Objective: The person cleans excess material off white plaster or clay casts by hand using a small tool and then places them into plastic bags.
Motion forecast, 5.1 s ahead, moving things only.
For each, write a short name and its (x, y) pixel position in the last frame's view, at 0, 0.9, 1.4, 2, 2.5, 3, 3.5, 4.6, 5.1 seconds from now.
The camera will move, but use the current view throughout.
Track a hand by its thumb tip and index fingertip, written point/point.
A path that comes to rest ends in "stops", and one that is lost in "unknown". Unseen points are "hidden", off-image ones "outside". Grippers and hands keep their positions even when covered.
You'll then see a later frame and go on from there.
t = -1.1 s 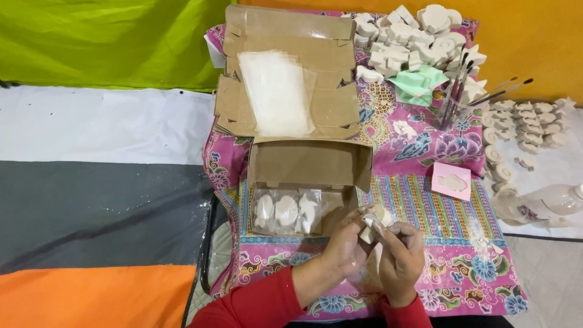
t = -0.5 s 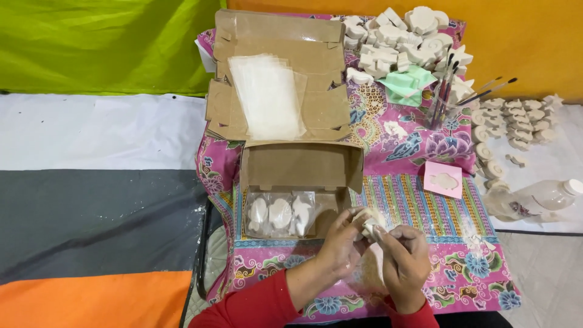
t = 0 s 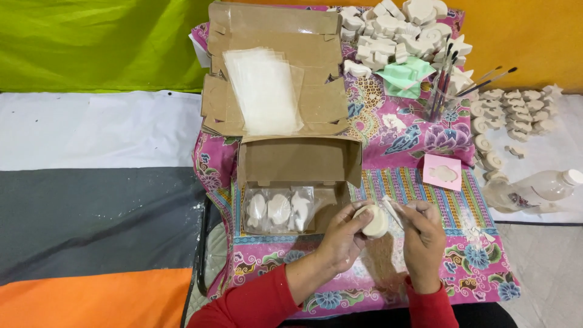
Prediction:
white spiral shell plaster cast: (372, 220) (367, 226) (359, 234) (356, 221) (353, 223) (354, 221) (353, 226) stops
small scraping tool: (393, 210) (391, 212) (383, 228) (351, 229) (373, 217) (357, 228) (372, 212) (376, 219) hidden
left hand: (370, 215)/(370, 203) (365, 210)/(371, 210) (365, 213)/(366, 220) (349, 204)/(368, 205) (347, 204)/(371, 198) (347, 204)/(371, 199) (347, 205)/(370, 205) (353, 207)/(378, 204) (350, 206)/(374, 202)
right hand: (400, 214)/(396, 204) (400, 215)/(393, 210) (391, 229)/(385, 218) (355, 239)/(355, 226) (377, 227)/(377, 220) (362, 239)/(360, 231) (374, 221)/(375, 208) (381, 229)/(382, 223) (386, 228)/(392, 211)

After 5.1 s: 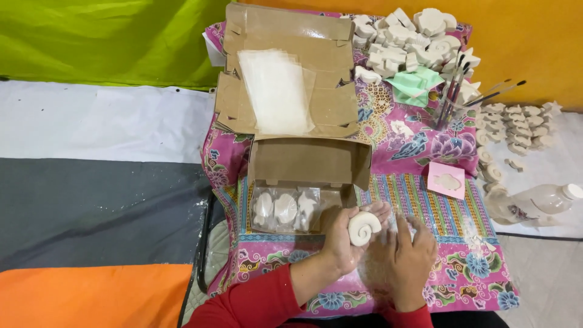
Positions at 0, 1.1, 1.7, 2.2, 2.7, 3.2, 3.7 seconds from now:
white spiral shell plaster cast: (363, 228) (407, 236) (416, 242) (396, 218) (420, 221) (419, 212) (418, 221)
left hand: (357, 208)/(382, 205) (410, 210)/(429, 211) (423, 217)/(436, 206) (393, 192)/(405, 195) (419, 230)/(424, 226) (414, 216)/(413, 208) (420, 227)/(415, 208)
right hand: (392, 231)/(398, 215) (419, 222)/(406, 230) (451, 204)/(453, 186) (390, 270)/(375, 255) (439, 215)/(442, 207) (420, 218)/(429, 224) (467, 197)/(445, 199)

